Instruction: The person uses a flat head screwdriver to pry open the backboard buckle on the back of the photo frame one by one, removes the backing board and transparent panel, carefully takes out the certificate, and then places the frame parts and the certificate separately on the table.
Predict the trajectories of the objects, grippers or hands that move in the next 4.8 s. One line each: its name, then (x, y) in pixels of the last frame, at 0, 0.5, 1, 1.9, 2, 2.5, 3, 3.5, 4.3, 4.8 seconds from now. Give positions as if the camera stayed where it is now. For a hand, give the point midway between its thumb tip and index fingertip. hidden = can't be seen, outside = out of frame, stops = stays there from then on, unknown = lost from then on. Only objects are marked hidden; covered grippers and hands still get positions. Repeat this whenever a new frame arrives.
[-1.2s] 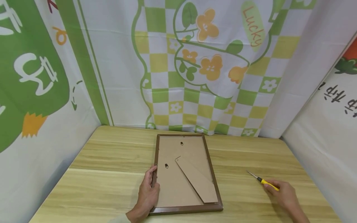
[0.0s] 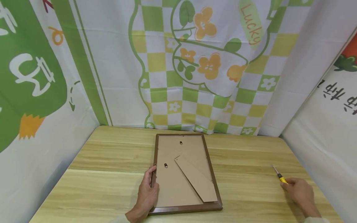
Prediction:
yellow-handled screwdriver: (282, 179) (288, 179) (289, 179) stops
brown wooden photo frame: (184, 172) (184, 172) (184, 172) (184, 172) (184, 173) (184, 173) (184, 176) (187, 180) (191, 181) (185, 185)
brown backing board with stand: (184, 170) (184, 170) (184, 170) (184, 170) (184, 170) (183, 171) (184, 175) (187, 179) (191, 180) (185, 184)
left hand: (152, 173) (152, 174) (152, 174) (152, 174) (152, 174) (152, 174) (143, 157) (144, 153) (150, 156) (152, 160)
right hand: (275, 179) (281, 179) (281, 179) (226, 173) (218, 175) (204, 175) (206, 174) (208, 169) (211, 166) (206, 166)

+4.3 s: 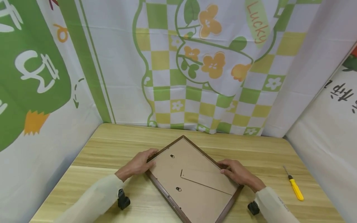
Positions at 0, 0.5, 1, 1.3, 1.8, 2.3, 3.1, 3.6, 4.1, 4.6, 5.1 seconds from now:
brown wooden photo frame: (192, 180) (187, 184) (184, 190) stops
brown backing board with stand: (192, 179) (187, 183) (185, 189) (185, 189) (186, 188) (185, 188) (185, 187) (185, 197) stops
left hand: (153, 155) (154, 158) (149, 162) (146, 166) (143, 171) (141, 172) stops
right hand: (213, 166) (208, 166) (202, 163) (200, 160) (180, 182) (177, 185) (179, 183) (178, 191) (189, 174) (192, 174) (196, 174)

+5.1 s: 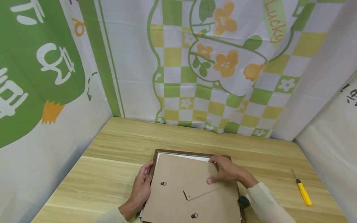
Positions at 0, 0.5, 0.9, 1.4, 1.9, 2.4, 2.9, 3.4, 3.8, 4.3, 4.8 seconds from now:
brown backing board with stand: (191, 194) (201, 199) (224, 191) (259, 184) (270, 185) stops
right hand: (203, 172) (220, 180) (242, 181) (275, 185) (287, 193) (289, 194) (291, 192) (291, 193) (291, 195) (253, 173) (205, 192)

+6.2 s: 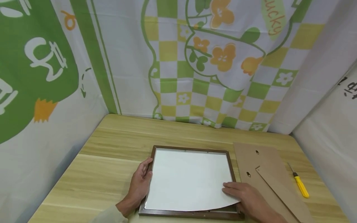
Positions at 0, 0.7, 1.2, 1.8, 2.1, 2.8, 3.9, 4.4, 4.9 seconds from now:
brown wooden photo frame: (191, 181) (190, 190) (191, 199) stops
red-bordered paper certificate: (191, 180) (197, 159) (202, 144) (198, 148) (197, 148) stops
transparent plastic panel: hidden (190, 195) (191, 199) (191, 201) (191, 201) (191, 201) (191, 201) (189, 200) (202, 204)
left hand: (148, 163) (147, 169) (144, 180) (143, 183) (143, 183) (143, 183) (176, 219) (177, 222) (181, 213)

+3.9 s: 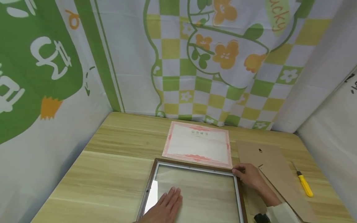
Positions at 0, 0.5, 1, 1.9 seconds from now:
transparent plastic panel: (193, 198) (191, 197) (204, 201) (116, 175)
left hand: (177, 215) (179, 218) (182, 209) (99, 149)

